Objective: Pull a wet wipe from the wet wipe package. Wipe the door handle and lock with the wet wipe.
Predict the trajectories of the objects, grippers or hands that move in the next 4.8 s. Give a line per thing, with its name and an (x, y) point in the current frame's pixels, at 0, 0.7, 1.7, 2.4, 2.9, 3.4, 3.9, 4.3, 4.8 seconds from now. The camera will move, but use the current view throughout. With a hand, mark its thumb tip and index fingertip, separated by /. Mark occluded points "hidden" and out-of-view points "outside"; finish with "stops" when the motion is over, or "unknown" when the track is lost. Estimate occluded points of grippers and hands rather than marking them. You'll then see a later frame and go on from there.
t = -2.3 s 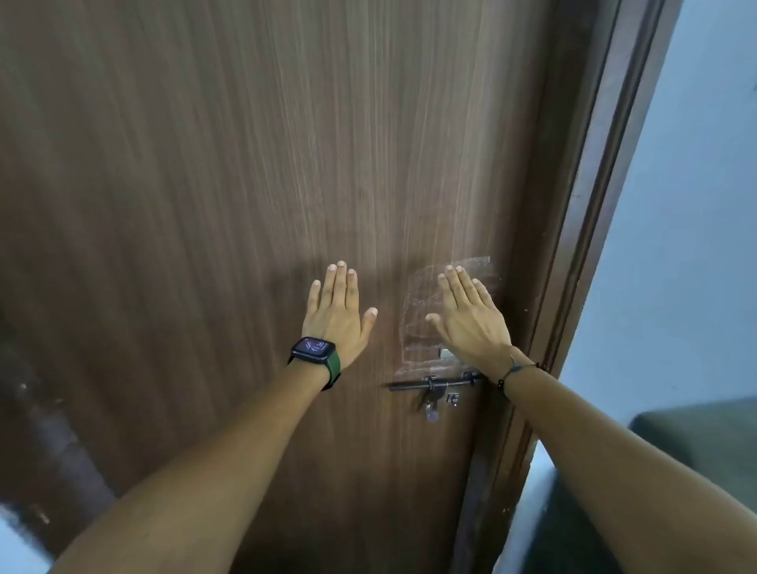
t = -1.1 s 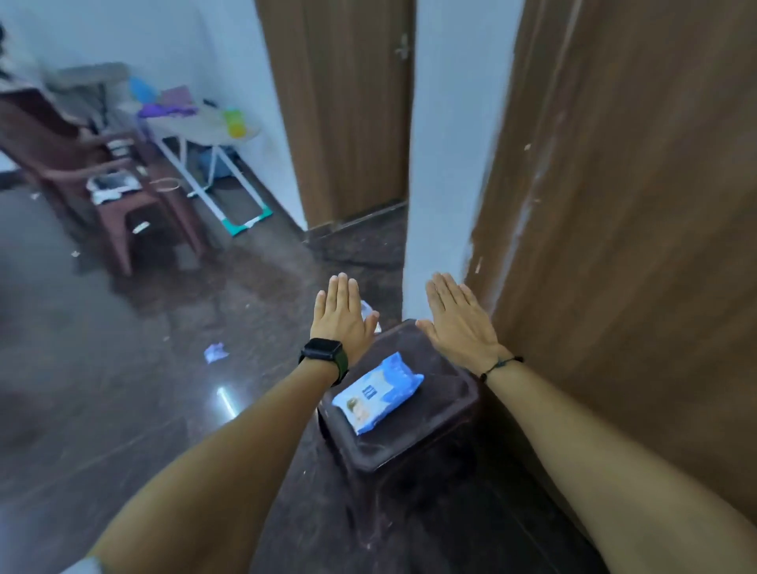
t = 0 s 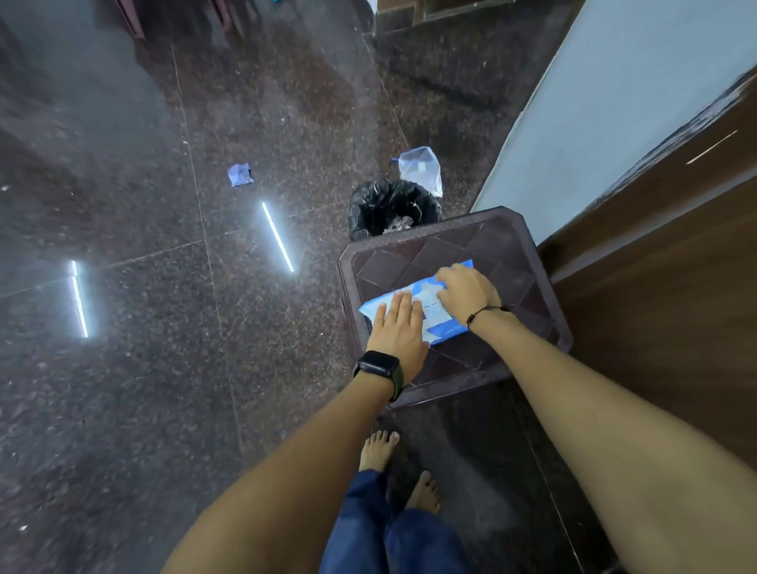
blue and white wet wipe package: (423, 307) (434, 320) (469, 342) (644, 460) hidden hidden hidden hidden hidden
white wet wipe: hidden (437, 302) (498, 282) outside hidden hidden hidden hidden hidden
left hand: (425, 337)/(415, 296) (430, 319)/(415, 293) (457, 289)/(452, 301) outside unknown
right hand: (446, 286)/(444, 277) (456, 279)/(448, 285) (549, 234)/(552, 233) outside unknown

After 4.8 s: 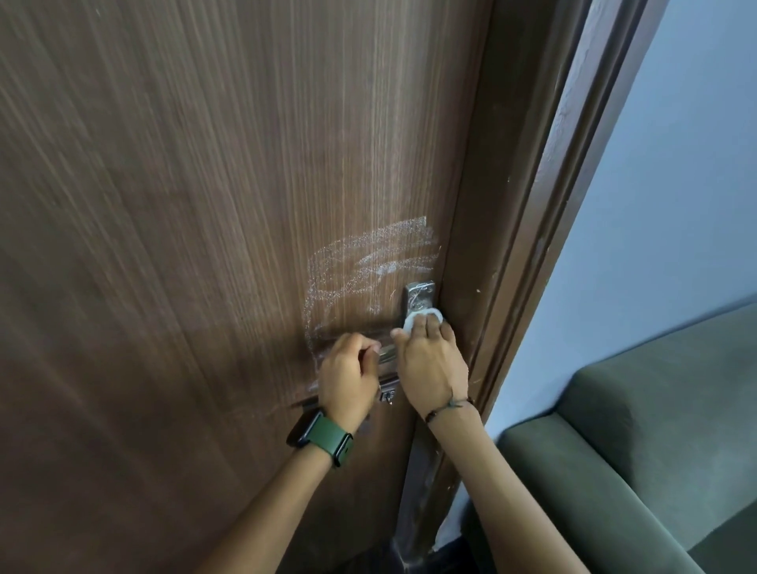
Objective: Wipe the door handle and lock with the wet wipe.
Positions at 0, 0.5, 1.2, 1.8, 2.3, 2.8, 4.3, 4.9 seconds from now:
white wet wipe: (422, 317) (418, 355) (430, 347) (423, 349) (429, 367) (426, 367) hidden (400, 360)
left hand: (371, 345)/(374, 348) (369, 347)/(375, 350) (370, 348)/(376, 349) (370, 345)/(375, 348) (369, 345)/(376, 349) (368, 348)/(375, 351) (342, 358)/(356, 343) (336, 379)/(352, 355)
right hand: (401, 330)/(421, 314) (429, 319)/(425, 341) (474, 338)/(419, 330) (466, 345)/(411, 328) (470, 350)/(424, 336) (427, 353)/(422, 347) (409, 335)/(402, 335) (397, 327)/(385, 342)

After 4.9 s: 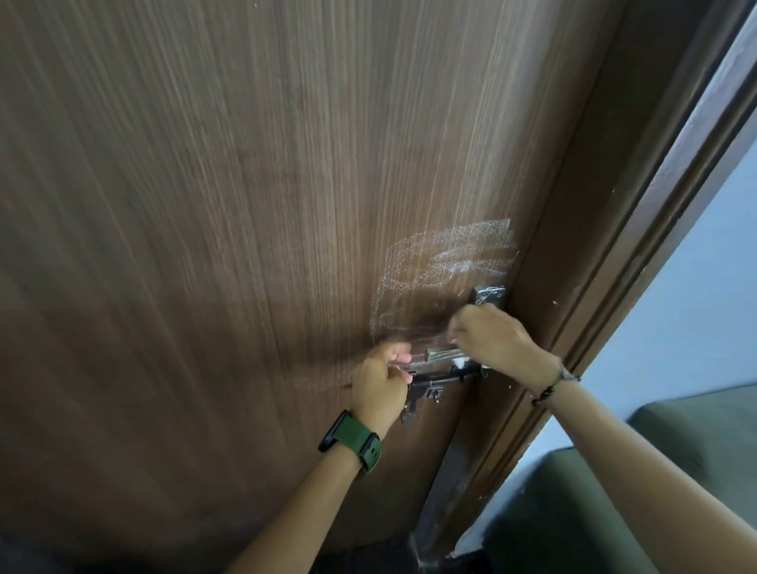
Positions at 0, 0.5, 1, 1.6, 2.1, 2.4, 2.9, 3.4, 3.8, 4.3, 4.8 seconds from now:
white wet wipe: (459, 360) (491, 330) (474, 327) (432, 343) (436, 364) (429, 358) (415, 348) (486, 367) (444, 378) (443, 372) (474, 372)
left hand: (394, 368)/(412, 347) (425, 364)/(438, 336) (423, 366)/(431, 344) (418, 365)/(436, 336) (425, 370)/(441, 337) (407, 387)/(422, 353) (397, 382)/(414, 357) (412, 356)/(433, 343) (412, 364)/(432, 345) (380, 368)/(414, 341) (400, 365)/(435, 346)
right hand: (461, 327)/(445, 340) (513, 346)/(490, 334) (499, 340)/(486, 318) (452, 344)/(443, 341) (438, 353)/(437, 350) (423, 375)/(417, 365) (418, 356)/(419, 369) (491, 355)/(487, 342) (448, 361)/(444, 350) (446, 358)/(443, 344) (481, 355)/(487, 351)

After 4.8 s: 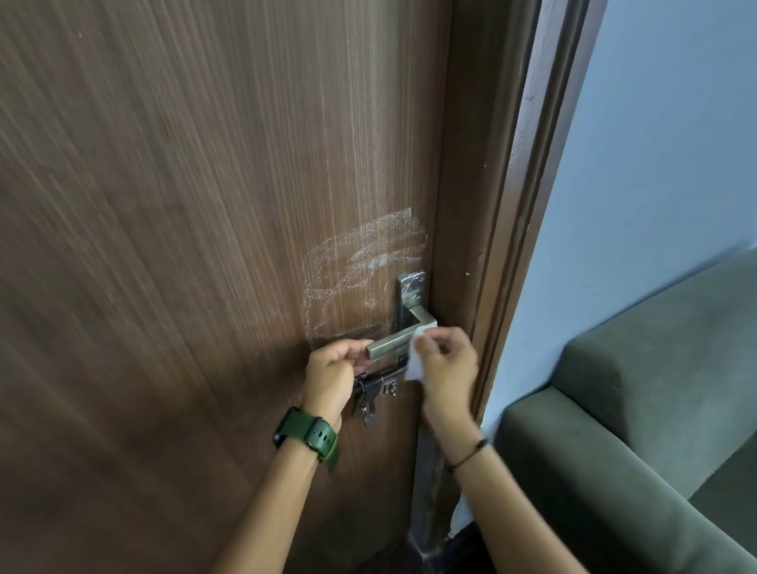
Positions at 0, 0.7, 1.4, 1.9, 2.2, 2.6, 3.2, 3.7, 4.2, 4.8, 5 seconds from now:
white wet wipe: (415, 356) (374, 377) (395, 338) (414, 302) (415, 298) (418, 267) (415, 274) (398, 278) (417, 285) (414, 302) (415, 307)
left hand: (345, 371)/(374, 342) (348, 373)/(375, 345) (353, 370)/(374, 346) (355, 368)/(374, 342) (354, 366)/(375, 344) (354, 360)/(375, 342) (358, 359)/(374, 339) (360, 359)/(373, 338) (358, 360)/(375, 341) stops
right hand: (417, 338)/(421, 334) (380, 359)/(375, 355) (403, 331)/(398, 322) (431, 301)/(416, 295) (425, 300)/(413, 303) (427, 278)/(416, 282) (417, 273)/(411, 268) (420, 276)/(410, 276) (432, 304)/(419, 295) (418, 295)/(411, 295) (415, 300)/(409, 299)

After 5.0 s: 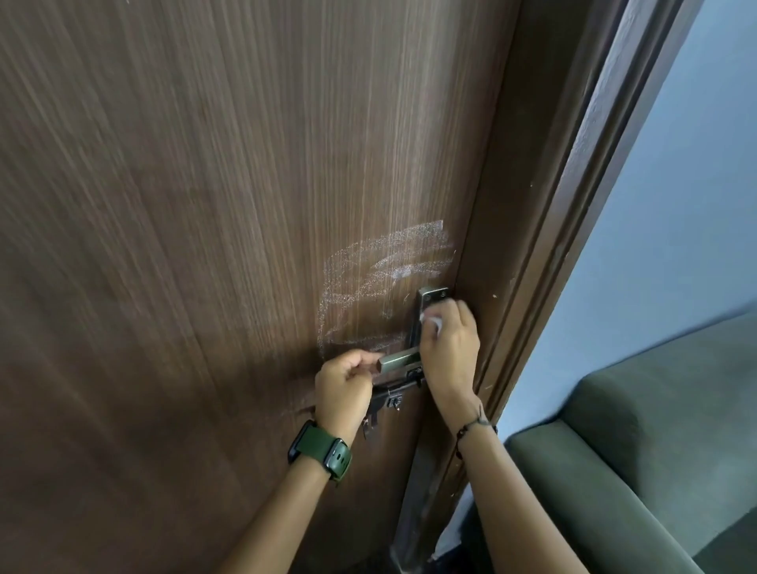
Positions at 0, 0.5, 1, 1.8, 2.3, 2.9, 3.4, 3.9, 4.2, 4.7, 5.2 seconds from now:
white wet wipe: (434, 323) (426, 324) (423, 312) (436, 326) (414, 352) (401, 338) (415, 364) (410, 370) (417, 366) (419, 363) (433, 354)
left hand: (363, 373)/(389, 358) (365, 367)/(388, 359) (365, 373)/(388, 357) (384, 357)/(383, 362) (384, 355)/(383, 362) (385, 355)/(382, 361) (386, 355)/(382, 364) (385, 355)/(382, 363) (387, 349)/(393, 351) (385, 350)/(391, 352) (384, 351)/(392, 342)
right hand: (435, 316)/(429, 314) (424, 315)/(424, 318) (421, 307)/(421, 308) (430, 317)/(430, 323) (413, 360)/(416, 353) (416, 318)/(416, 329) (424, 355)/(413, 360) (426, 359)/(424, 356) (411, 360)/(413, 359) (422, 358)/(421, 360) (416, 365)/(419, 357)

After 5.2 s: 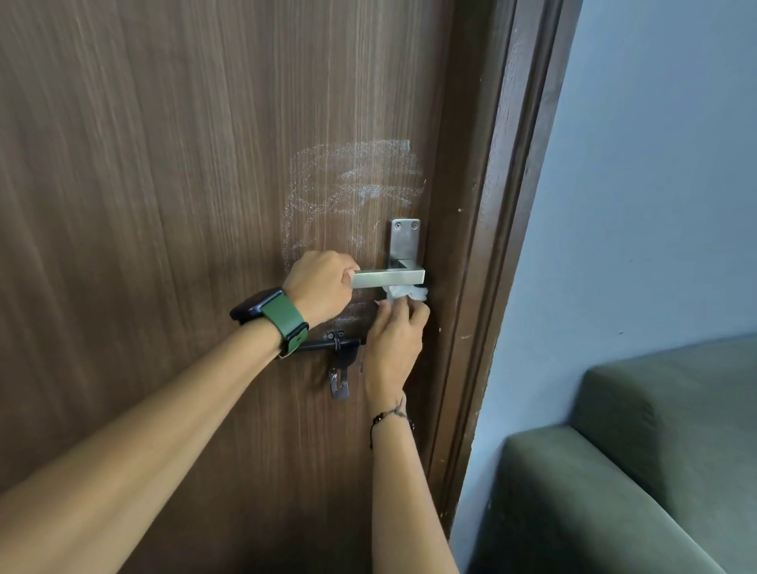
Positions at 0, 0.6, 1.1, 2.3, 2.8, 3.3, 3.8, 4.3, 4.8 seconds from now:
white wet wipe: (406, 293) (404, 294) (415, 257) (406, 303) (419, 260) (413, 237) (400, 257) (405, 243) (409, 228)
left hand: (346, 262)/(358, 264) (348, 264)/(358, 263) (343, 268)/(357, 268) (338, 278)/(355, 269) (337, 283)/(356, 272) (335, 285)/(355, 273) (339, 273)/(356, 272) (327, 286)/(351, 260) (368, 274)/(379, 269)
right hand: (386, 301)/(392, 299) (404, 297)/(406, 289) (397, 302)/(424, 255) (400, 324)/(423, 272) (392, 300)/(427, 249) (394, 282)/(432, 212) (416, 279)/(401, 248) (353, 251)/(363, 276) (415, 238)/(405, 219)

